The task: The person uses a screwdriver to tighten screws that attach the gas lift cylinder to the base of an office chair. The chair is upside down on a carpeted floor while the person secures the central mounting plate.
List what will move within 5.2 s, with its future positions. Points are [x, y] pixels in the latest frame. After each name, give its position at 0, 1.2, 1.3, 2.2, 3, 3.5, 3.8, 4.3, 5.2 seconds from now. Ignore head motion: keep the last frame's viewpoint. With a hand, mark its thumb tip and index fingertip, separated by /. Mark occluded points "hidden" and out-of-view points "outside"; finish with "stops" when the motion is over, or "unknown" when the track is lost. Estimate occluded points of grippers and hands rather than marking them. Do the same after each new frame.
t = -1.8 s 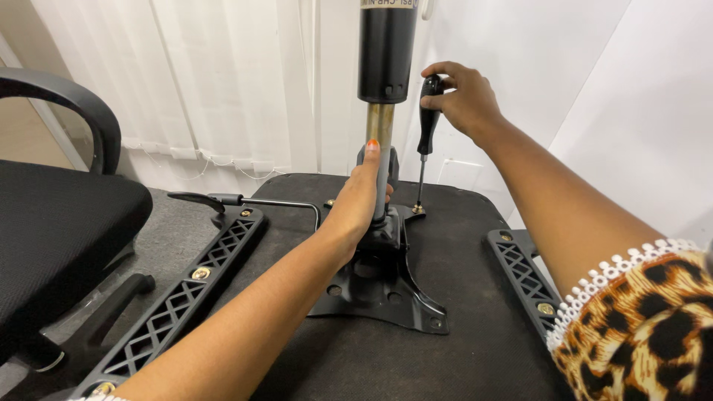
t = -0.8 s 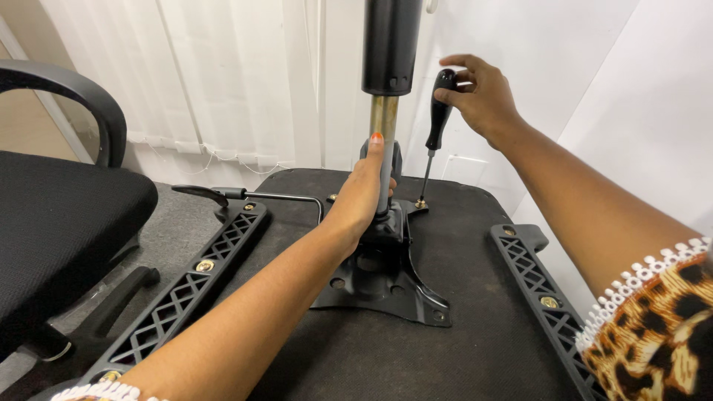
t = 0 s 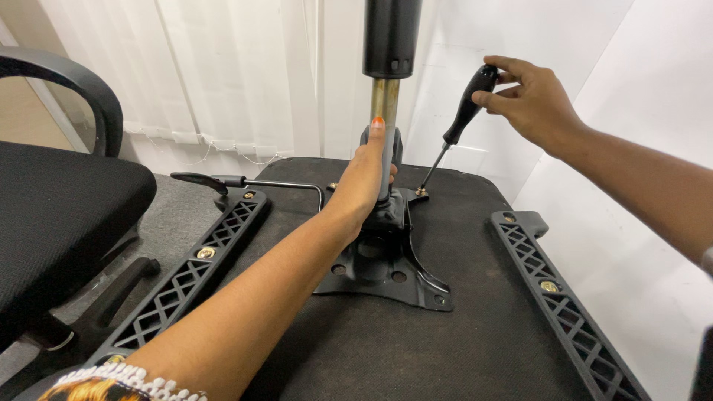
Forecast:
black-handled screwdriver: [459, 123] [451, 120] [451, 119] [446, 119] [434, 116] [436, 117] [441, 116] [446, 120] [465, 120]
right hand: [477, 98]/[489, 60] [456, 87]/[463, 59] [451, 84]/[464, 60] [441, 84]/[461, 61] [426, 88]/[434, 55] [432, 73]/[441, 60] [448, 71]/[454, 48] [456, 50]/[461, 51] [489, 44]/[488, 65]

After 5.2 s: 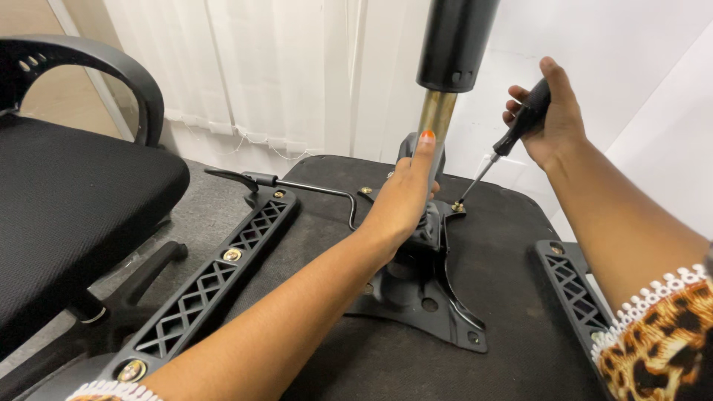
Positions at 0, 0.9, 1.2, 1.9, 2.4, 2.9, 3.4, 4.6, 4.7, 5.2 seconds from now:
black-handled screwdriver: [509, 138] [491, 134] [487, 130] [489, 133] [492, 132] [480, 132] [478, 129] [491, 126] [491, 127] [497, 132]
right hand: [545, 61]/[540, 81] [519, 45]/[502, 83] [497, 61]/[500, 86] [533, 56]/[494, 99] [526, 67]/[495, 95] [515, 57]/[479, 103] [497, 59]/[479, 91] [486, 105]/[514, 67] [484, 102]/[512, 65] [497, 103]/[527, 77]

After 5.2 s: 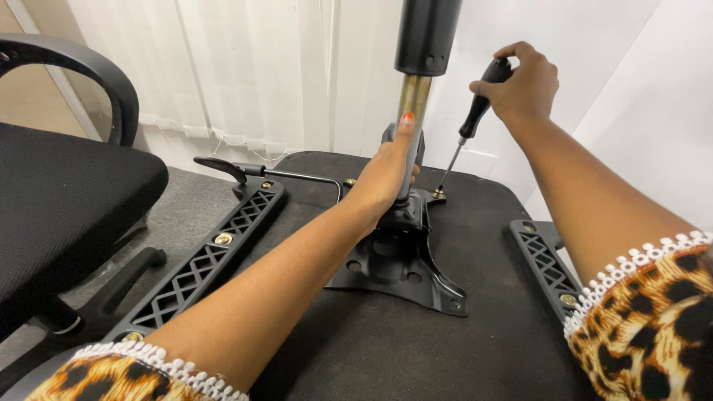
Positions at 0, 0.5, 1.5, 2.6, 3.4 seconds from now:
black-handled screwdriver: [474, 117] [463, 116] [458, 117] [469, 114] [480, 114]
left hand: [406, 118]/[413, 163] [407, 120]/[410, 160] [433, 184]/[411, 163] stops
right hand: [473, 89]/[499, 63] [461, 88]/[475, 53] [452, 68]/[469, 57] [478, 51]/[478, 54] [484, 52]/[493, 70]

